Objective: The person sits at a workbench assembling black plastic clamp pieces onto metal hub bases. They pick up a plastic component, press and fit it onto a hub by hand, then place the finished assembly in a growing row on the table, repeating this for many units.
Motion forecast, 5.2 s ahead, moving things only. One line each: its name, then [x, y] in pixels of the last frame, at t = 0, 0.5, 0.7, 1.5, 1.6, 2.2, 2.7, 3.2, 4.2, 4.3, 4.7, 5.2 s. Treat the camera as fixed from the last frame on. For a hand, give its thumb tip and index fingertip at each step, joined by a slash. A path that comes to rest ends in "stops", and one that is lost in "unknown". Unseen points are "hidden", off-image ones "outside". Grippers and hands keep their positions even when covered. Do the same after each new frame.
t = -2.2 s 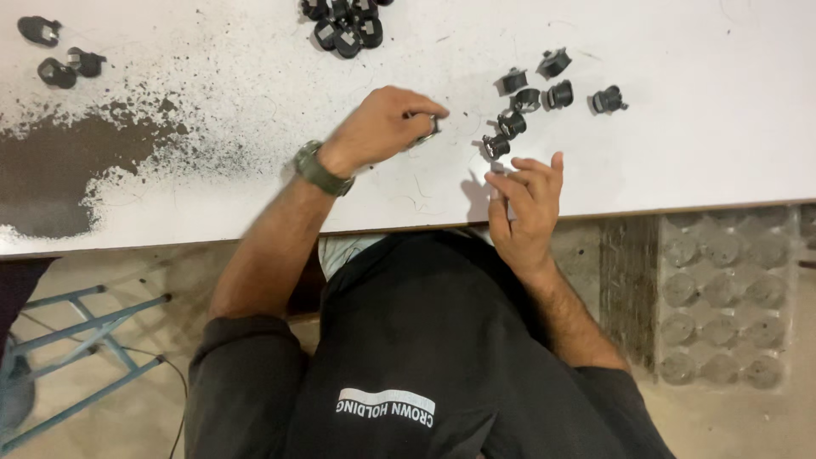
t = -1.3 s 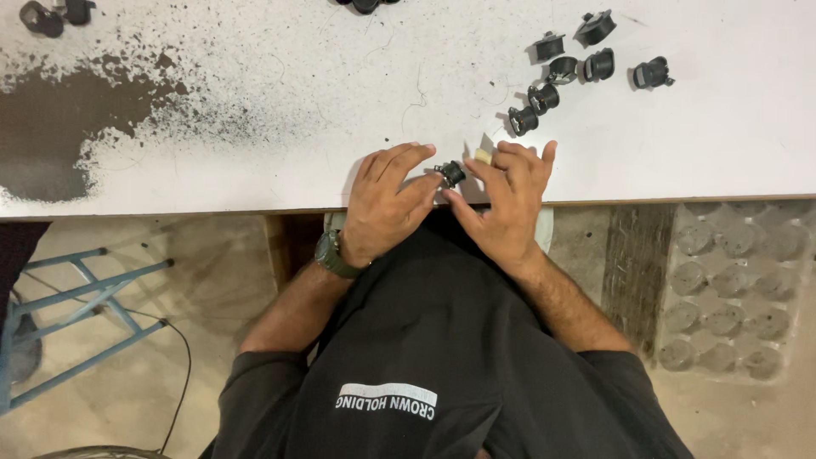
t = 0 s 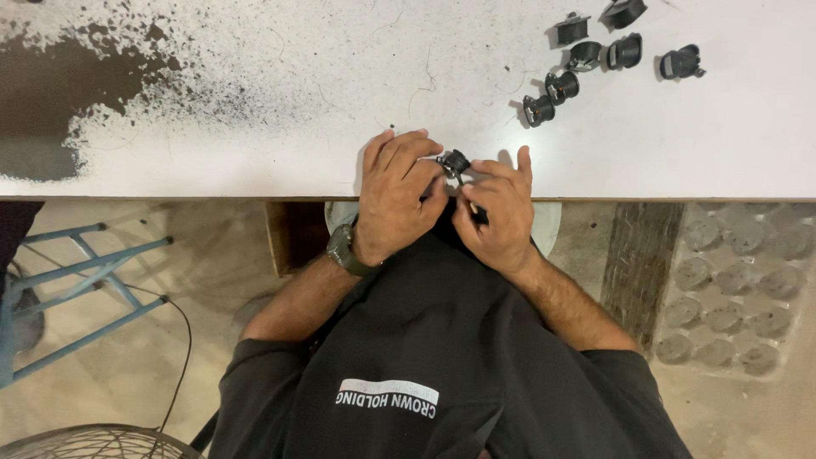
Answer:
small black plastic bobbin: [455, 163] [449, 163] [455, 163] [457, 176] [457, 178] [445, 183] [443, 176] [448, 184] hidden hidden hidden hidden
small blade with taped handle: [472, 205] [476, 188] [478, 181] [484, 156] [483, 158] [471, 162] [468, 176] [460, 214] outside [550, 38] [431, 205] [514, 164]
bunch of black plastic bobbins: [595, 59] [595, 59] [595, 59] [595, 59] [595, 59] [595, 59] [595, 59] [595, 59] outside outside stops
metal hub with black plastic poles: hidden hidden hidden hidden hidden hidden hidden [141, 86] [141, 86] [141, 86] [141, 86] [301, 123]
left hand: [437, 180]/[437, 175] [437, 176]/[436, 174] [435, 177]/[438, 157] [439, 185]/[437, 176] [441, 191]/[443, 181] [434, 191]/[435, 184] [424, 181]/[416, 178] [431, 192]/[427, 186] [264, 162]/[255, 154] [264, 164]/[253, 157] [255, 140]/[239, 129] [330, 148]/[300, 62]
right hand: [463, 193]/[468, 191] [457, 186]/[454, 185] [470, 184]/[463, 179] [458, 190]/[468, 169] [456, 193]/[466, 170] [443, 196]/[452, 174] [449, 196]/[457, 181] [452, 203]/[452, 200] outside [542, 44]/outside [433, 216]/[430, 204] [512, 177]/[510, 164]

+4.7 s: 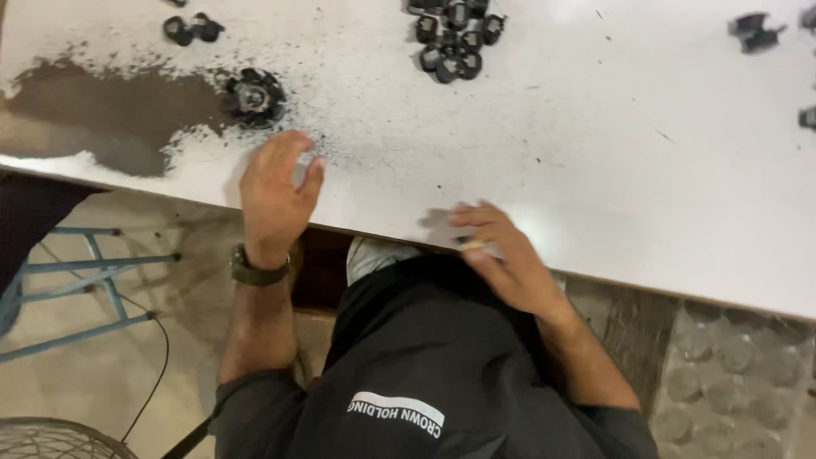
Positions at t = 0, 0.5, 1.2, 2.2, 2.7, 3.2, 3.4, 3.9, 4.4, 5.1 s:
small blade with taped handle: [469, 242] [541, 222] [521, 228] [508, 238] [506, 237] [508, 242] [506, 241] [508, 239] [515, 232] [514, 229]
metal hub with black plastic poles: [255, 98] [372, 152] [501, 228] [494, 218] [493, 216] [491, 217] stops
left hand: [318, 162]/[306, 150] [375, 183]/[369, 107] [497, 243]/[486, 217] [483, 225]/[483, 213] [485, 228]/[488, 217] [481, 225]/[479, 215] [481, 224]/[478, 216] [484, 223]/[483, 214] [482, 223]/[478, 201] [473, 211]/[480, 202]
right hand: [470, 252]/[467, 242] [539, 233]/[538, 222] [516, 227]/[531, 223] [502, 239]/[514, 231] [501, 234]/[510, 228] [500, 238]/[509, 231] [499, 237]/[507, 229] [502, 235]/[507, 228] [508, 227]/[516, 222] [507, 227]/[516, 223]

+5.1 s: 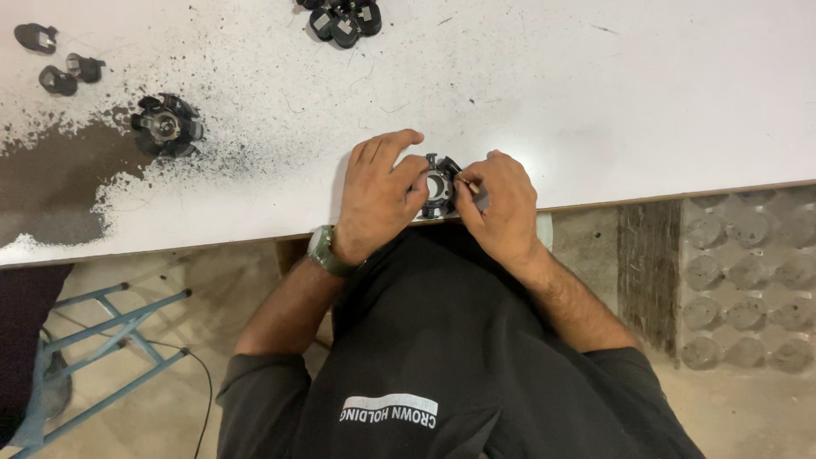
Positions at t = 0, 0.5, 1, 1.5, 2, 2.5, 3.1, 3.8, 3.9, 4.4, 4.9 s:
small blade with taped handle: [468, 185] [463, 202] [462, 200] [461, 200] [457, 200] [573, 125] [508, 176] [440, 181] stops
metal hub with black plastic poles: [436, 187] [441, 192] [442, 190] [442, 189] [441, 186] [557, 125] [576, 110] stops
metal hub with black plastic poles: [166, 125] [166, 125] [166, 125] [166, 125] [166, 125] [163, 125] [399, 183] [397, 171] [396, 170] [398, 168] [396, 175]
left hand: [420, 178]/[424, 167] [424, 182]/[427, 168] [423, 186]/[423, 173] [421, 190]/[421, 178] [424, 193]/[424, 180] [220, 114]/[119, 97] [422, 206]/[423, 117] [403, 175]/[401, 163] [404, 174]/[401, 161] [412, 173]/[405, 167] [409, 178]/[407, 169]
right hand: [461, 185]/[466, 178] [454, 196]/[458, 190] [453, 195]/[458, 189] [453, 196]/[456, 189] [446, 196]/[448, 188] [571, 130]/[579, 126] [509, 181]/[521, 174] [433, 181]/[433, 169] [430, 180]/[431, 166] [433, 178]/[433, 166] [431, 181]/[428, 173]

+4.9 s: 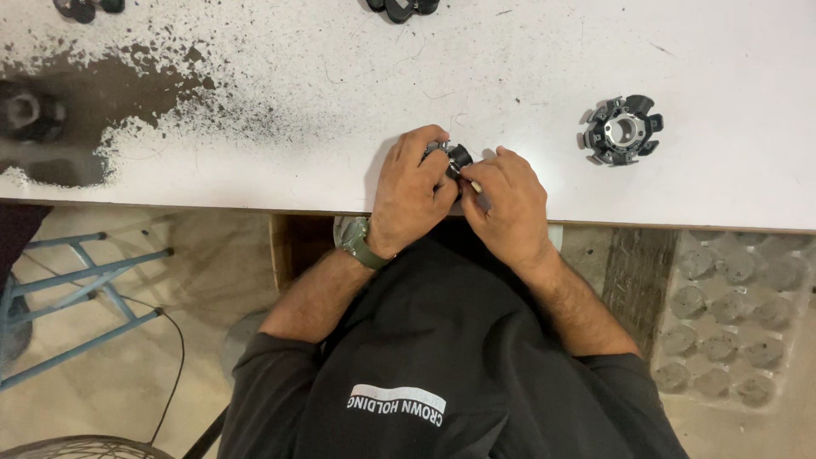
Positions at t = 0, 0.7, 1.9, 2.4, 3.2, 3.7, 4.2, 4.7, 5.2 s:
small blade with taped handle: [472, 182] [494, 176] [470, 189] [470, 190] [468, 196] [491, 191] [625, 145] [544, 186] [511, 182]
metal hub with black plastic poles: [445, 171] [437, 170] [447, 180] [450, 180] [452, 180] [471, 180] [605, 136] [619, 131] [619, 131]
metal hub with black plastic poles: [25, 111] [25, 111] [25, 111] [25, 111] [25, 111] [25, 111] [262, 62] [461, 174] [484, 180]
left hand: [442, 174]/[443, 164] [428, 168]/[415, 153] [432, 165]/[432, 156] [437, 171]/[433, 161] [428, 182]/[429, 163] [448, 209]/[446, 204] [311, 114]/[221, 34] [466, 211]/[458, 143] [468, 180]/[458, 174]
right hand: [466, 181]/[467, 171] [491, 179]/[498, 172] [461, 185]/[466, 176] [460, 184]/[464, 178] [459, 190]/[465, 182] [481, 183]/[486, 176] [614, 143]/[627, 143] [542, 192]/[558, 188] [502, 178]/[514, 170]

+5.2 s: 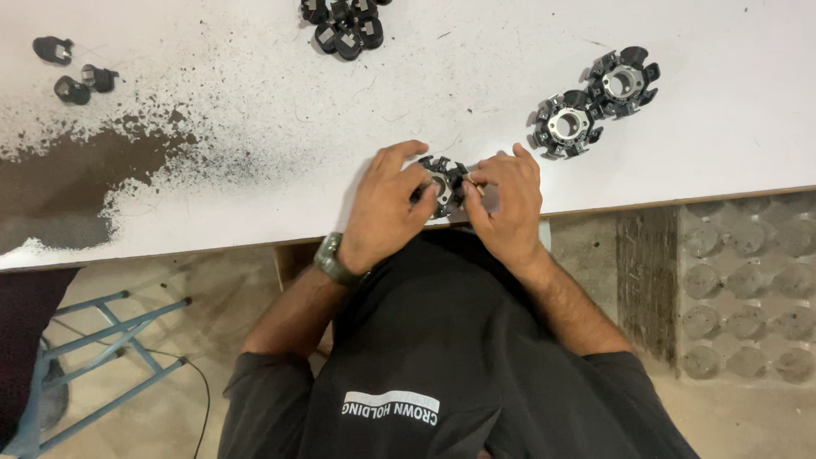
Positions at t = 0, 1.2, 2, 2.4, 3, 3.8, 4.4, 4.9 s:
small blade with taped handle: [474, 185] [461, 197] [463, 198] [462, 199] [466, 199] [471, 194] [464, 186] [467, 183]
left hand: [433, 189]/[423, 185] [435, 197]/[434, 185] [434, 187]/[427, 182] [436, 201]/[432, 194] [433, 189]/[426, 185] [409, 179]/[398, 164] [417, 181]/[416, 160] [422, 179]/[420, 163]
right hand: [467, 183]/[474, 174] [454, 195]/[457, 187] [457, 198]/[458, 186] [455, 197]/[457, 187] [458, 199]/[465, 189] [464, 191]/[469, 182] [456, 184]/[460, 177] [456, 183]/[461, 174]

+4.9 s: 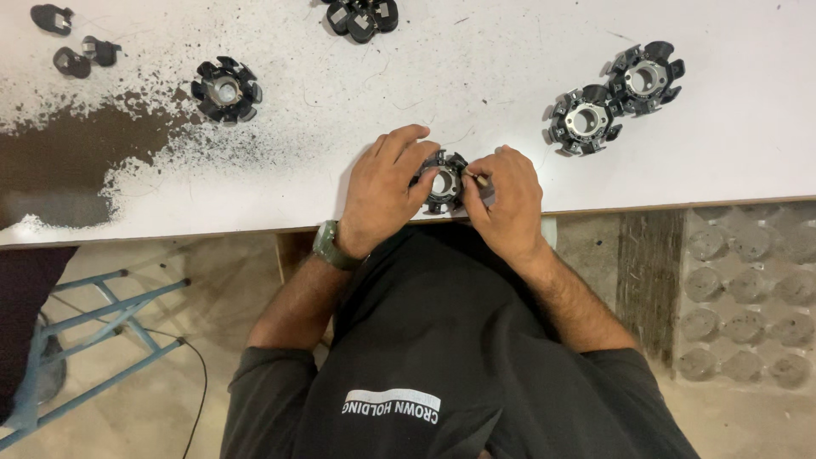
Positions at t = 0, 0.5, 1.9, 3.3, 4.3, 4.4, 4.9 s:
small blade with taped handle: [478, 179] [478, 175] [543, 162] [476, 174] [464, 191] stops
metal hub with black plastic poles: [441, 182] [445, 182] [522, 162] [542, 143] stops
metal hub with black plastic poles: [226, 91] [226, 91] [226, 91] [433, 180] stops
left hand: [431, 172]/[430, 156] [439, 178]/[443, 163] [295, 83]/[208, 31] [419, 209]/[420, 183] [441, 179]/[434, 173] stops
right hand: [466, 177]/[473, 168] [467, 177]/[472, 168] [527, 157]/[535, 150] [464, 175]/[471, 164] [459, 190]/[462, 182] stops

